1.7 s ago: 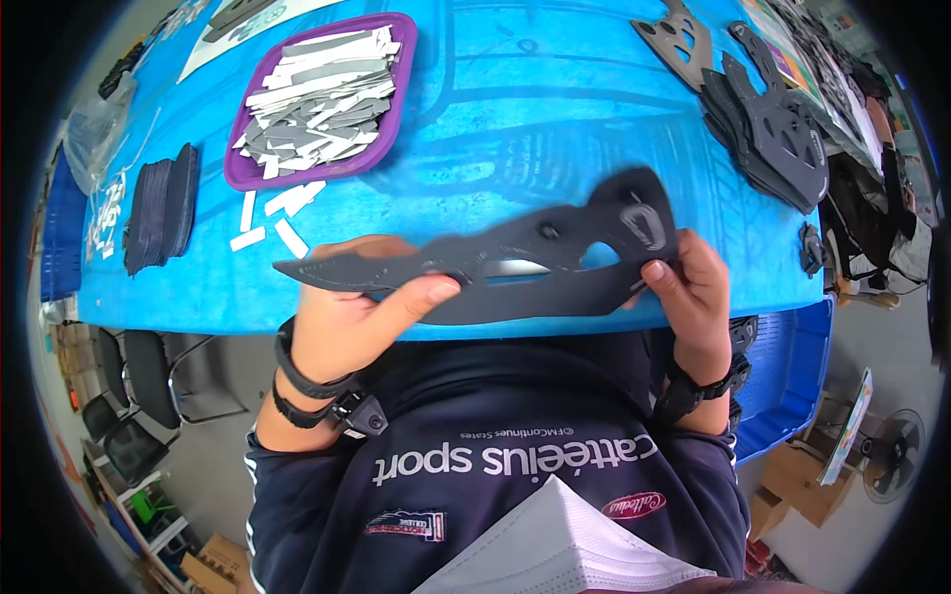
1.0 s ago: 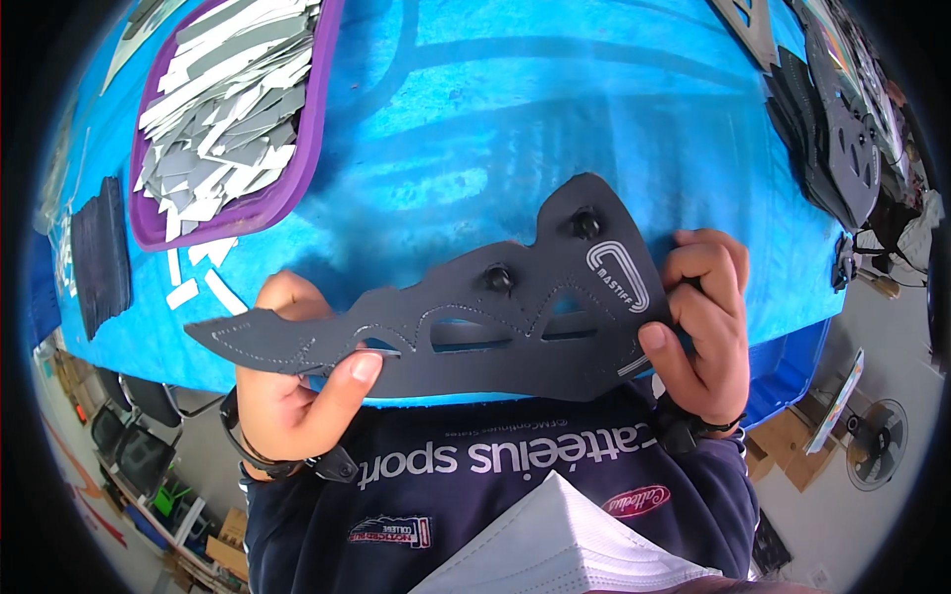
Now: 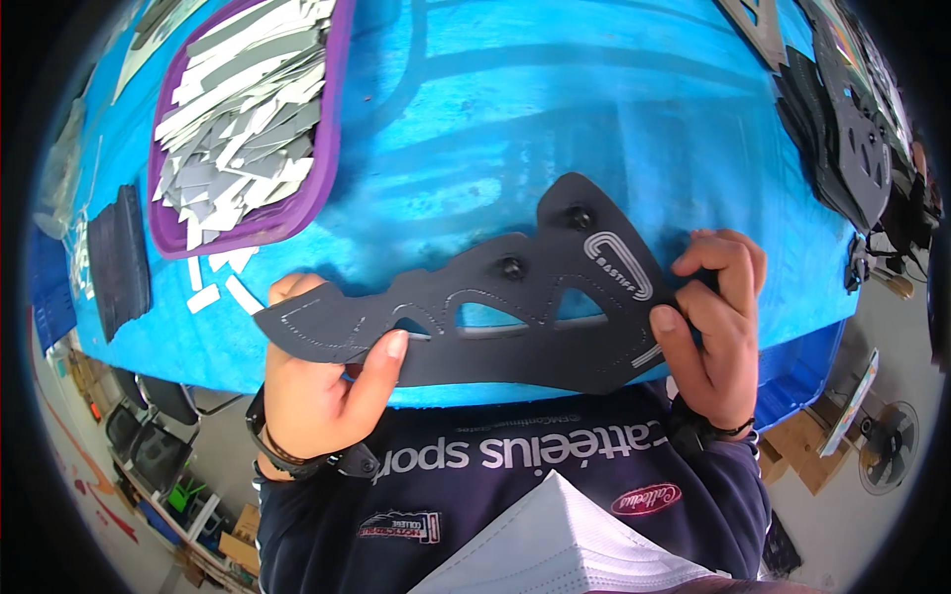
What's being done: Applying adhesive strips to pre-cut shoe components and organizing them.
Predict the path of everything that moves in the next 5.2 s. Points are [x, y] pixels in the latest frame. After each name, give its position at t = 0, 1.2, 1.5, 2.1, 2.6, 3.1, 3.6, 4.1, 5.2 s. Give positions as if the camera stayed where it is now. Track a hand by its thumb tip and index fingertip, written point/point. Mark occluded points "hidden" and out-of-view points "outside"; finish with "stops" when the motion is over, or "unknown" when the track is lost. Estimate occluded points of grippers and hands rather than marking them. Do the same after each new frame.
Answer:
black shoe panel with cut-outs and grey back: [498, 312] [498, 314] [504, 385] [545, 436] [703, 317] [563, 241] stops
long grey and white strip: [493, 331] [498, 329] [507, 407] [536, 474] [729, 361] [585, 276] [577, 292] hidden hidden
oval fabric patch, white and dark sided: hidden hidden hidden hidden hidden [109, 245] [62, 272] [423, 413] [572, 301]
left hand: [393, 339]/[390, 322] [401, 337]/[390, 319] [438, 399]/[410, 321] [456, 452]/[389, 379] [172, 269]/[142, 247] [145, 240]/[130, 237] [100, 297]/[60, 287] [508, 476]/[422, 351] [475, 335]/[495, 301]
right hand: [652, 313]/[677, 311] [656, 321]/[684, 320] [689, 386]/[667, 309] [668, 402]/[691, 368] [632, 343]/[630, 326] [638, 279]/[692, 195] [634, 314]/[749, 253] [570, 432]/[576, 417] [660, 337]/[671, 308]

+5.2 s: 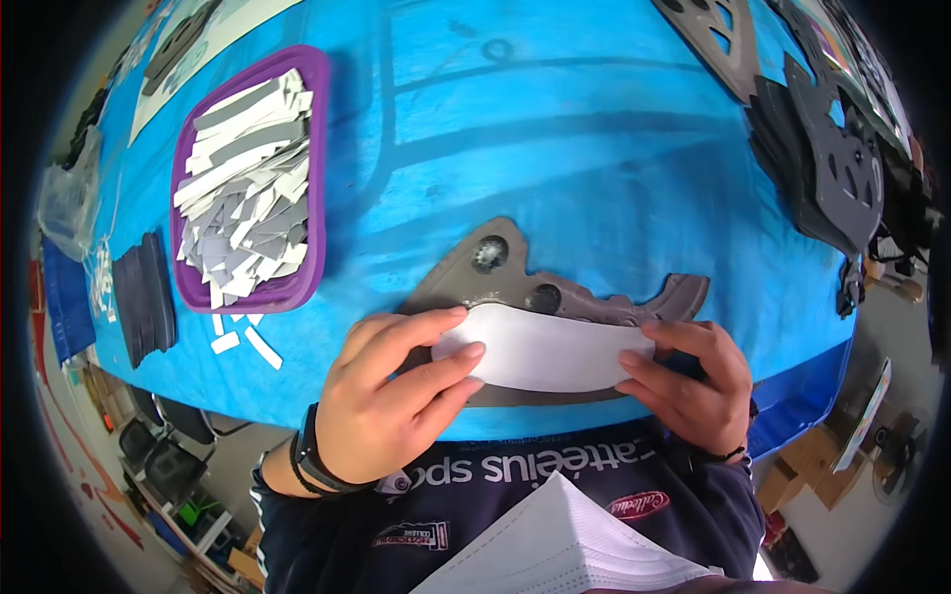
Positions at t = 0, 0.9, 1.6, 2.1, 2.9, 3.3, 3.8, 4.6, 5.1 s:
black shoe panel with cut-outs and grey back: [528, 300] [528, 300] [528, 300] [528, 300] [702, 394] [626, 415] [816, 126] hidden hidden
long grey and white strip: hidden hidden hidden hidden [667, 416] [606, 420] hidden hidden hidden
oval fabric patch, white and dark sided: [542, 352] [540, 338] [550, 294] [539, 302] hidden hidden hidden hidden hidden
stack of black shoe panels: [820, 160] [820, 160] [820, 160] [820, 160] [820, 160] [820, 160] [820, 160] [801, 158] [815, 180]
left hand: [458, 380]/[471, 354] [457, 368]/[459, 350] [504, 389]/[508, 327] [466, 369]/[466, 309] [550, 445]/[547, 362] [494, 418]/[481, 396] [361, 396]/[277, 281] [365, 376]/[288, 276] [349, 391]/[275, 297]
right hand: [633, 380]/[636, 356] [625, 369]/[629, 353] [541, 365]/[542, 310] [591, 365]/[622, 305] [734, 409]/[777, 341] [725, 396]/[752, 325] [853, 169]/[875, 165] [825, 170]/[801, 118] [816, 236]/[810, 154]

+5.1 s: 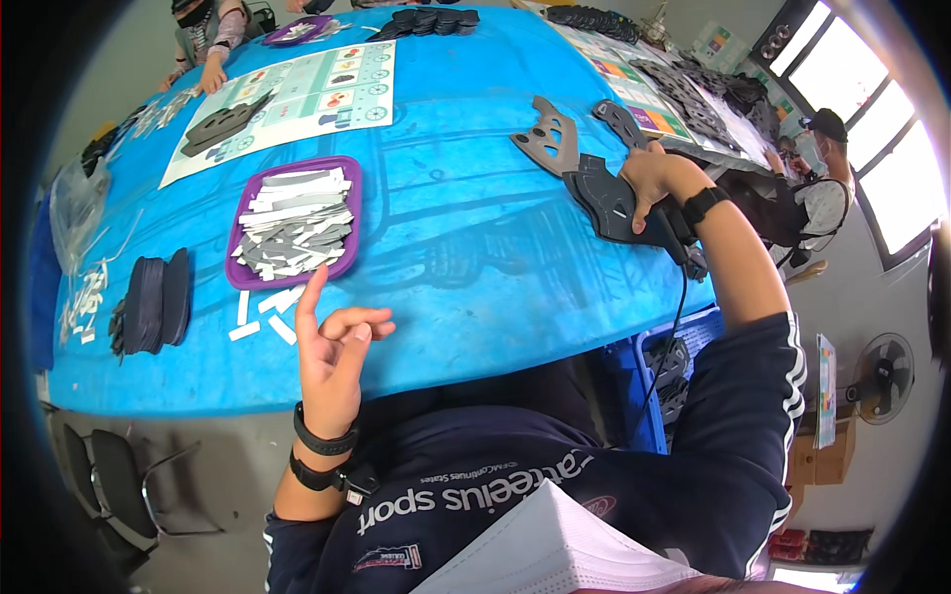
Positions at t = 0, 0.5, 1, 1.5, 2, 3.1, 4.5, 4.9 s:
stack of black shoe panels: [627, 200] [516, 262] [509, 298] [515, 306] [485, 291] [495, 297] [500, 331] [511, 319]
black shoe panel with white patch on back: hidden hidden hidden hidden hidden hidden [479, 261] [521, 215]
left hand: [363, 324]/[325, 267] [417, 346]/[358, 260] [439, 345]/[430, 314] [421, 353]/[424, 323] [391, 318]/[344, 228] [517, 379]/[500, 226] [501, 356]/[513, 275] [508, 346]/[516, 258]
right hand: [645, 233]/[629, 193] [548, 279]/[539, 226] [569, 319]/[524, 212] [556, 322]/[558, 203] [533, 325]/[542, 253] [510, 355]/[542, 234] [564, 299]/[526, 267] [574, 255]/[561, 236]

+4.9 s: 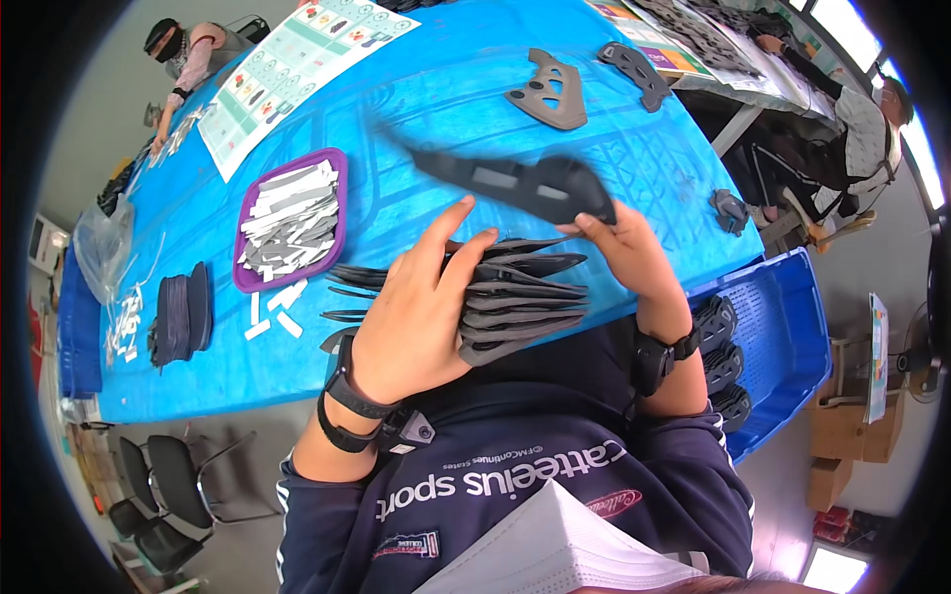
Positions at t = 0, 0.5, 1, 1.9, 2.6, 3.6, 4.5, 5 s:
stack of black shoe panels: [490, 300] [493, 294] [496, 289] [487, 266] [482, 266] [481, 275] [472, 273] [471, 266]
black shoe panel with white patch on back: [513, 180] [489, 237] hidden hidden hidden hidden hidden hidden
left hand: [499, 327]/[491, 231] [499, 326]/[481, 234] [514, 345]/[474, 200] [516, 344]/[470, 187] [456, 262]/[463, 178] [448, 289]/[482, 257] [500, 366]/[488, 335] [533, 428]/[529, 333]
right hand: [578, 217]/[561, 196] [567, 266]/[534, 222] [534, 322]/[534, 227] [511, 310]/[513, 224] stops

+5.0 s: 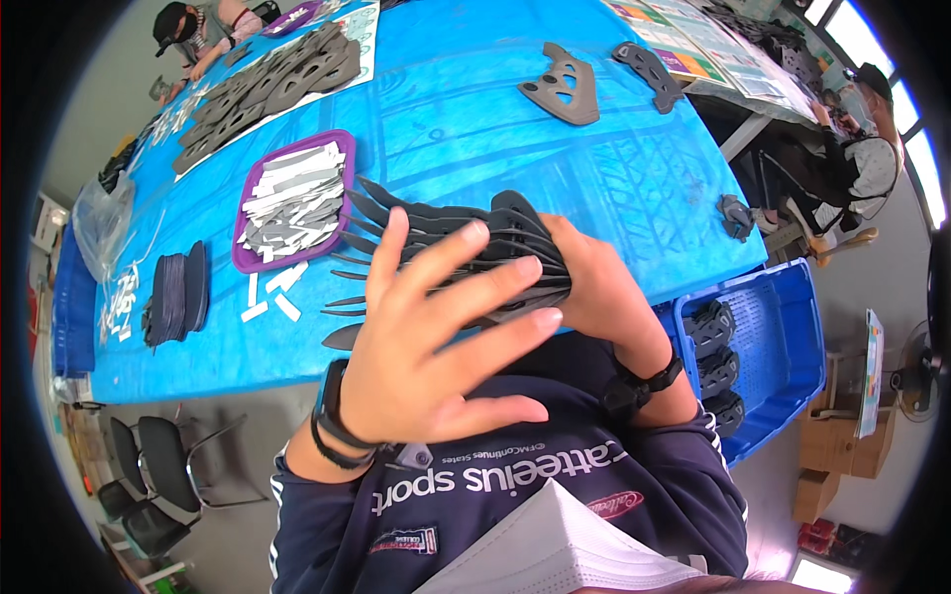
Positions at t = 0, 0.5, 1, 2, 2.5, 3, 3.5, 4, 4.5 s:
stack of black shoe panels: [475, 255] [674, 140] stops
black shoe panel with cut-outs and grey back: [563, 88] [563, 88] [563, 88] [508, 149] [584, 163] [482, 302] [480, 295] [476, 287] [477, 300]
short grey and white strip: hidden hidden hidden hidden [376, 254] [395, 276] [414, 297] [431, 317] [418, 328]
left hand: [537, 423]/[539, 325] [406, 378]/[371, 304] [391, 359]/[352, 286] [292, 232]/[290, 205] [347, 273]/[350, 269] [401, 373]/[401, 306] [407, 330]/[381, 334] [406, 333]/[384, 329] [397, 328]/[371, 328]
right hand: [517, 298]/[526, 219] [723, 141]/[689, 107] [720, 121]/[714, 60] [577, 181]/[569, 136] [626, 232]/[637, 203] [560, 238]/[558, 199] [553, 254]/[558, 224] [531, 273]/[539, 207] [545, 274]/[571, 232]

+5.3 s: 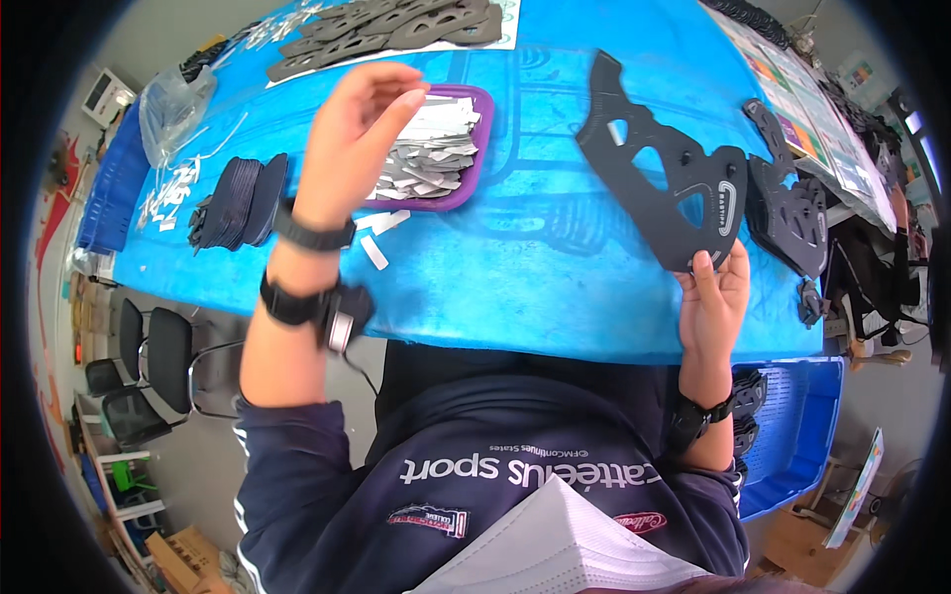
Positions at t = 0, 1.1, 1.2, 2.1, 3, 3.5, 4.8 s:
black shoe panel with cut-outs and grey back: [664, 178] [658, 184] [661, 183] [668, 181] [557, 298] [534, 329] [539, 318]
short grey and white strip: [615, 134] [615, 132] [619, 131] [621, 136] [491, 303] [476, 331] hidden
long grey and white strip: hidden [375, 76] [382, 84] [392, 125] [555, 308] [531, 327] [535, 328]
long white strip: hidden [371, 61] [373, 66] [405, 181] stops
left hand: [419, 105]/[413, 86] [367, 70]/[358, 65] [381, 81]/[372, 72] [378, 125]/[371, 117] [490, 315]/[484, 291] [470, 336]/[466, 323] [480, 324]/[475, 316]
right hand: [694, 254]/[707, 234] [685, 251]/[699, 229] [688, 251]/[702, 230] [702, 252]/[714, 232] [665, 301]/[666, 275] [627, 320]/[648, 321] [629, 319]/[650, 319]

